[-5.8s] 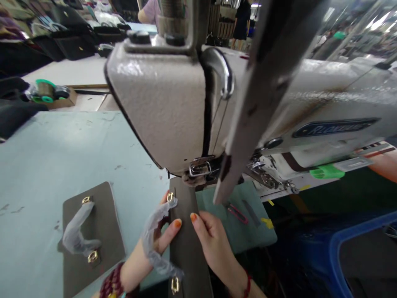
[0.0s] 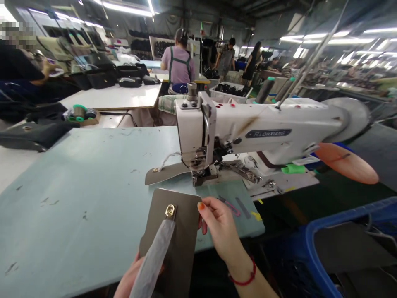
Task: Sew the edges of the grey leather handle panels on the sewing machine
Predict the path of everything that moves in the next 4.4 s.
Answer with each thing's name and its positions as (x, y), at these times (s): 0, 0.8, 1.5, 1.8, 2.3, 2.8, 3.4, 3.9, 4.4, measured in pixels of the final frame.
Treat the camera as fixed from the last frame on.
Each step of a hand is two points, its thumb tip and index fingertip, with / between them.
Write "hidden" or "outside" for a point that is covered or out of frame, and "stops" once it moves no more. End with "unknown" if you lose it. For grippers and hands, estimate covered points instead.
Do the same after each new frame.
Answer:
grey leather handle panel: (167, 247) (186, 264) (190, 254) (157, 254) (168, 230) (172, 224) (157, 208) (166, 231) (181, 284)
right hand: (198, 202)/(196, 210) (214, 214)/(222, 214) (230, 210)/(228, 209) (213, 206)/(211, 198) (190, 253)/(187, 229) (196, 247)/(191, 229) (174, 231)/(165, 220) (167, 251)/(164, 259) outside

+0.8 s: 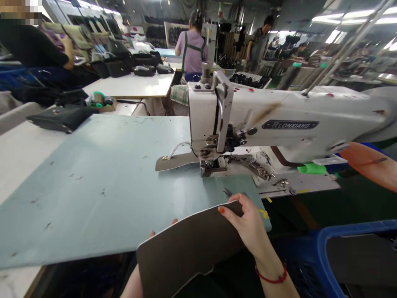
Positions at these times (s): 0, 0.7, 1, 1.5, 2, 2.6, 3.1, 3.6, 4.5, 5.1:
grey leather handle panel: (189, 248) (193, 239) (163, 235) (174, 214) (178, 209) (164, 193) (172, 215) (184, 266) (184, 250) (183, 253)
right hand: (220, 206)/(228, 207) (236, 204)/(234, 203) (220, 198)/(218, 190) (193, 238)/(192, 216) (199, 234)/(196, 217) (180, 216)/(171, 205) (172, 234)/(169, 241) (253, 294)/outside (205, 231)/(197, 225) (205, 238)/(196, 234)

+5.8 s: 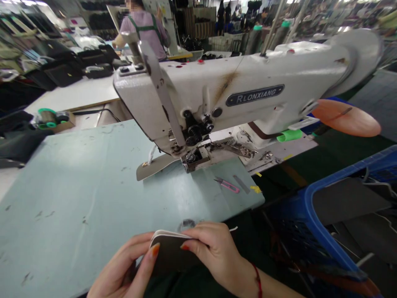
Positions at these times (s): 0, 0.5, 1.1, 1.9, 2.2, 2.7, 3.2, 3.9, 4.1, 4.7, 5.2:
grey leather handle panel: (172, 253) (181, 257) (185, 249) (190, 240) (182, 237) (174, 209) (173, 206) (174, 177) (174, 176) (173, 171) (171, 171)
left hand: (153, 250)/(157, 248) (159, 250)/(162, 245) (170, 249)/(175, 246) (174, 242)/(177, 250) (164, 244)/(172, 254) (185, 251)/(186, 237) (171, 214)/(181, 216) (173, 156)/(171, 154) (174, 153)/(174, 149) (179, 167)/(177, 178) (178, 167)/(179, 173)
right hand: (181, 246)/(176, 239) (187, 236)/(185, 245) (180, 240)/(169, 236) (179, 235)/(175, 240) (175, 228)/(170, 239) (186, 224)/(192, 235) (181, 219)/(178, 227) (181, 167)/(178, 180) (183, 166)/(180, 179) (184, 169)/(184, 180) (184, 168)/(182, 182)

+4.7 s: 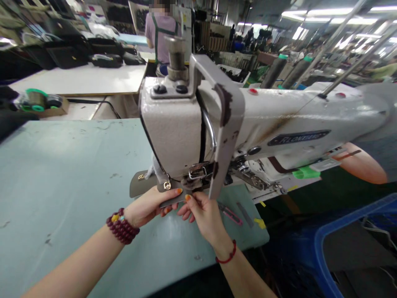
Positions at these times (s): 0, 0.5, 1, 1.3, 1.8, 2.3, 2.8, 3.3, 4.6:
grey leather handle panel: (141, 183) (141, 183) (141, 183) (141, 183) (141, 183) (141, 183) (141, 183) hidden (141, 125)
grey leather handle panel: (170, 187) (168, 187) (166, 185) (162, 182) (147, 164) (135, 194) (148, 217) (163, 214) (163, 214)
left hand: (181, 191)/(177, 203) (182, 192)/(180, 198) (183, 189)/(179, 192) (182, 186)/(178, 191) (181, 186)/(177, 199) (184, 193)/(185, 207) (199, 212)/(202, 215) unknown
right hand: (187, 195)/(185, 208) (187, 194)/(182, 211) (187, 191)/(180, 208) (184, 190)/(177, 204) (185, 190)/(181, 205) (190, 190)/(193, 208) (214, 200)/(211, 202) (241, 217)/(236, 212) (225, 217)/(225, 208)

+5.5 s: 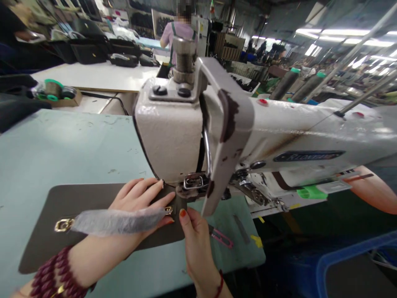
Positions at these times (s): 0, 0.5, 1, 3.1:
grey leather handle panel: (102, 223) (112, 214) (129, 208) (138, 204)
left hand: (170, 211)/(173, 194) (171, 200)/(174, 190) (167, 205)/(166, 195) (159, 197)/(161, 192)
right hand: (183, 209)/(171, 214) (185, 199)/(175, 207) (191, 203)/(179, 210) (184, 190)/(178, 210)

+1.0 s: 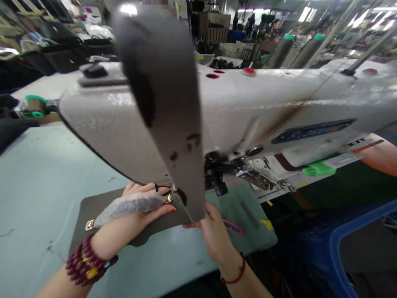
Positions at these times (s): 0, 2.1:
grey leather handle panel: (130, 215) (139, 210)
left hand: (170, 205)/(168, 195) (159, 200)/(163, 194)
right hand: (194, 200)/(183, 208) (184, 188)/(181, 208)

